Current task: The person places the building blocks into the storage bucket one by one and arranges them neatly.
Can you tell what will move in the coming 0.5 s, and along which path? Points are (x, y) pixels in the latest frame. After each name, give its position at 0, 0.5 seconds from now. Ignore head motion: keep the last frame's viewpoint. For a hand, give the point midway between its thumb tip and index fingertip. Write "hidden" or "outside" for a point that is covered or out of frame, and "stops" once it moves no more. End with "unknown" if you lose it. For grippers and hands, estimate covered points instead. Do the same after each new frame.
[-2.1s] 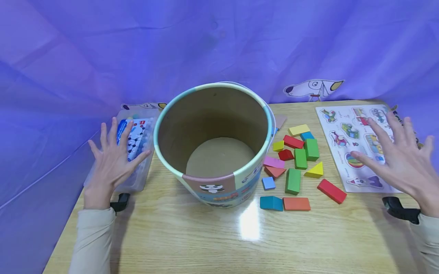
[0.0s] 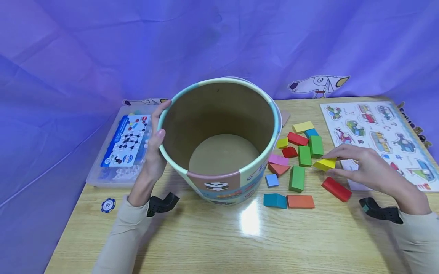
yellow triangular block: (325, 164) (307, 113)
right hand: (325, 167) (310, 117)

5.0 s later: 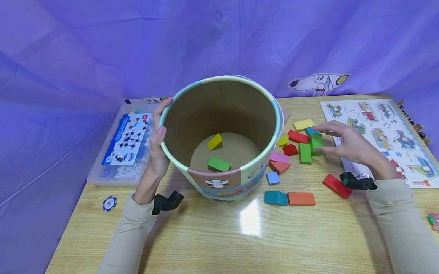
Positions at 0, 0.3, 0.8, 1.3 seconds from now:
green rectangular block: (316, 145) (317, 144) (325, 133) (295, 81)
right hand: (313, 140) (312, 144) (322, 132) (298, 84)

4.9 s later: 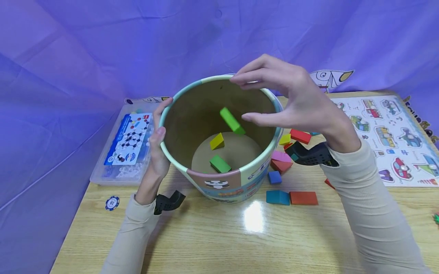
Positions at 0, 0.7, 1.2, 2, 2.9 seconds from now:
orange triangular block: (281, 166) (281, 166) (281, 166) (310, 128) (230, 128)
right hand: (241, 103) (294, 138) (276, 169) (309, 133) (235, 105)

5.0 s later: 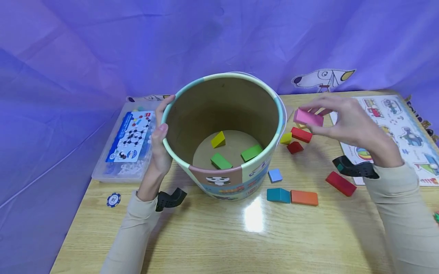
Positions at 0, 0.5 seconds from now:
pink rectangular block: (309, 118) (280, 89)
right hand: (303, 121) (277, 93)

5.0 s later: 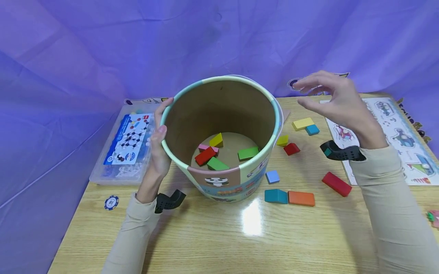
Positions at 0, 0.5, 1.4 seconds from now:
pale yellow rectangular block: (303, 123) (302, 124) (309, 101)
right hand: (295, 97) (297, 123) (302, 101)

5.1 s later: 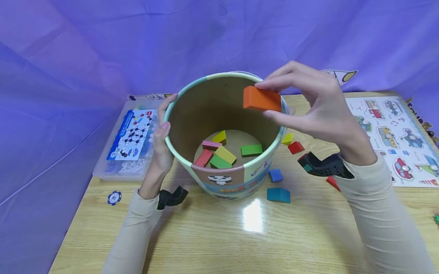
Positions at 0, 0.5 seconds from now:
orange rectangular block: (262, 99) (243, 150)
right hand: (263, 103) (252, 110)

